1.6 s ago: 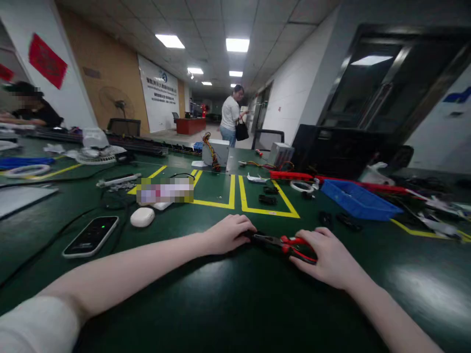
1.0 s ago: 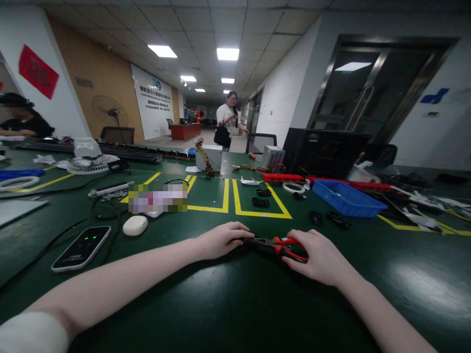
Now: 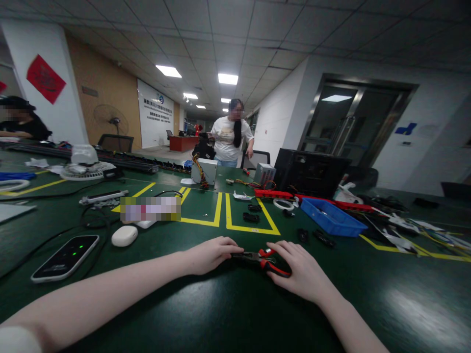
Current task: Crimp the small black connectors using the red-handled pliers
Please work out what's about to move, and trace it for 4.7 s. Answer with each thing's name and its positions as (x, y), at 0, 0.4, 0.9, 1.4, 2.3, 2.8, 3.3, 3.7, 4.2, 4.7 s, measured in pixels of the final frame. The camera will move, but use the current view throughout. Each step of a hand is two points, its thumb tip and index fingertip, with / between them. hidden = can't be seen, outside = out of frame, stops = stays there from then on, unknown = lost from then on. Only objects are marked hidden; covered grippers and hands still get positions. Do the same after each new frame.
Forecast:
left hand: (229, 256)/(246, 251) (229, 255)/(247, 250) (229, 256)/(246, 251) (229, 256)/(246, 250) (230, 256)/(246, 249) (230, 257)/(245, 250) (230, 258)/(244, 250) (230, 260)/(240, 255) (230, 261)/(239, 253) (230, 262)/(234, 254)
right hand: (272, 271)/(266, 245) (269, 271)/(262, 253) (264, 270)/(264, 256) (262, 270)/(266, 262) (267, 268)/(267, 255) (266, 271)/(269, 261) (266, 272)/(270, 264) stops

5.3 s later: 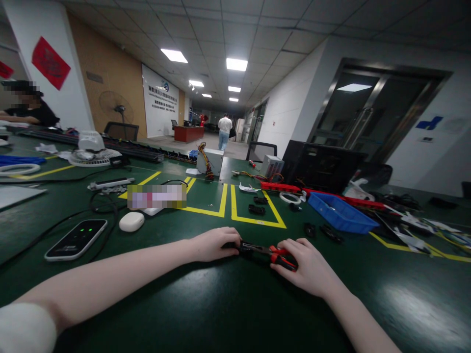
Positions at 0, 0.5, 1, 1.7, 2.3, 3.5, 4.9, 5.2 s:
left hand: (237, 254)/(240, 251) (236, 253)/(244, 249) (236, 252)/(246, 250) (236, 253)/(243, 251) (236, 250)/(247, 247) (238, 254)/(248, 248) (237, 249)/(251, 242) (236, 248)/(253, 242)
right hand: (275, 264)/(278, 255) (275, 263)/(278, 253) (277, 258)/(277, 242) (271, 263)/(273, 249) (280, 263)/(269, 247) (281, 259)/(273, 249) (269, 259)/(272, 252) (264, 256)/(272, 253)

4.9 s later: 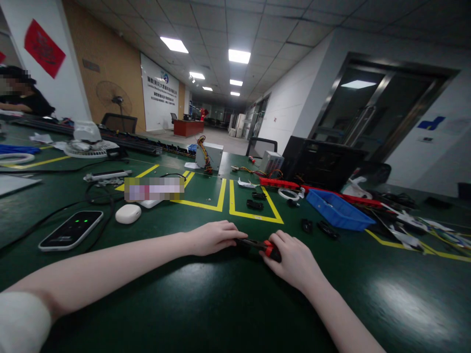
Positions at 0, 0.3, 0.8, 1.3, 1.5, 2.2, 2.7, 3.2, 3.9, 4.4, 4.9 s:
left hand: (234, 243)/(249, 236) (234, 242)/(251, 236) (233, 251)/(250, 243) (235, 252)/(251, 245) (236, 250)/(247, 246) (236, 248)/(243, 248) (235, 255)/(243, 249) (235, 254)/(242, 248) (234, 252)/(242, 246) stops
right hand: (266, 253)/(269, 247) (261, 250)/(270, 248) (259, 255)/(267, 253) (260, 256)/(268, 254) (260, 257)/(268, 255) (261, 257)/(268, 255) (261, 256)/(265, 250) (261, 254)/(264, 244) (256, 253)/(266, 248) (264, 240)/(265, 245) (266, 240)/(267, 246)

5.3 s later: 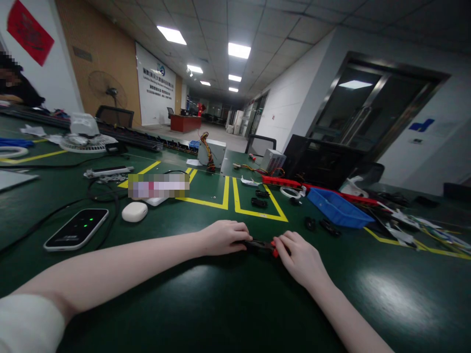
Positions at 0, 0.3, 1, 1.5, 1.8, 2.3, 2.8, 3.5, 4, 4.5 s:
right hand: (275, 238)/(275, 247) (277, 239)/(277, 244) (277, 241)/(278, 249) (278, 243)/(280, 252) (271, 252)/(275, 249) (277, 252)/(284, 245) (272, 253)/(280, 246) (270, 255)/(280, 251) stops

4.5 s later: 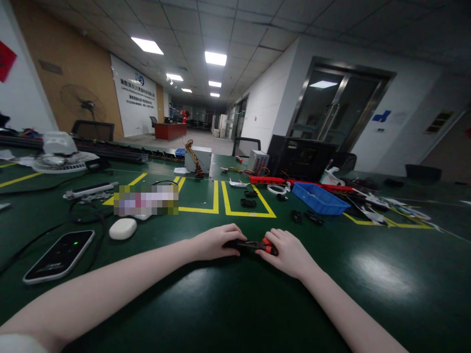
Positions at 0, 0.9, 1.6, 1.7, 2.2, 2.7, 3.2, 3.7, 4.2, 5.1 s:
left hand: (237, 254)/(248, 242) (239, 253)/(245, 243) (239, 246)/(240, 246) stops

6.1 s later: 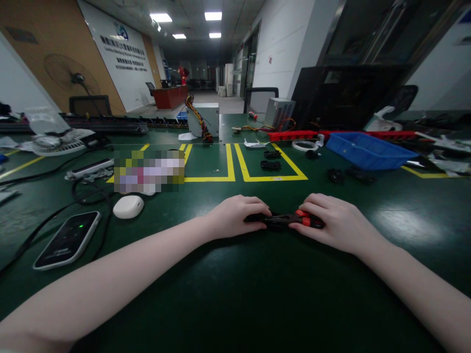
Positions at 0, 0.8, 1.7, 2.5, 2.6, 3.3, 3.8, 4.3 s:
red-handled pliers: (301, 219) (318, 206) (322, 202) (342, 214) (342, 214) (342, 214) (321, 207) (317, 207)
small black connector: (268, 222) (276, 219) (278, 218) (271, 215) (270, 215) stops
left hand: (264, 227)/(273, 219) (269, 223)/(275, 220) (270, 218)/(274, 223) (271, 217)/(272, 219) (270, 218)/(271, 219) (270, 224)/(272, 221) (267, 224)/(274, 218) (266, 223)/(273, 218)
right hand: (293, 224)/(301, 217) (311, 211)/(318, 207) (314, 206)/(318, 203) (280, 219)/(266, 213) (281, 221)/(266, 215) (282, 219)/(268, 215) (328, 217)/(328, 196) (316, 215)/(331, 204)

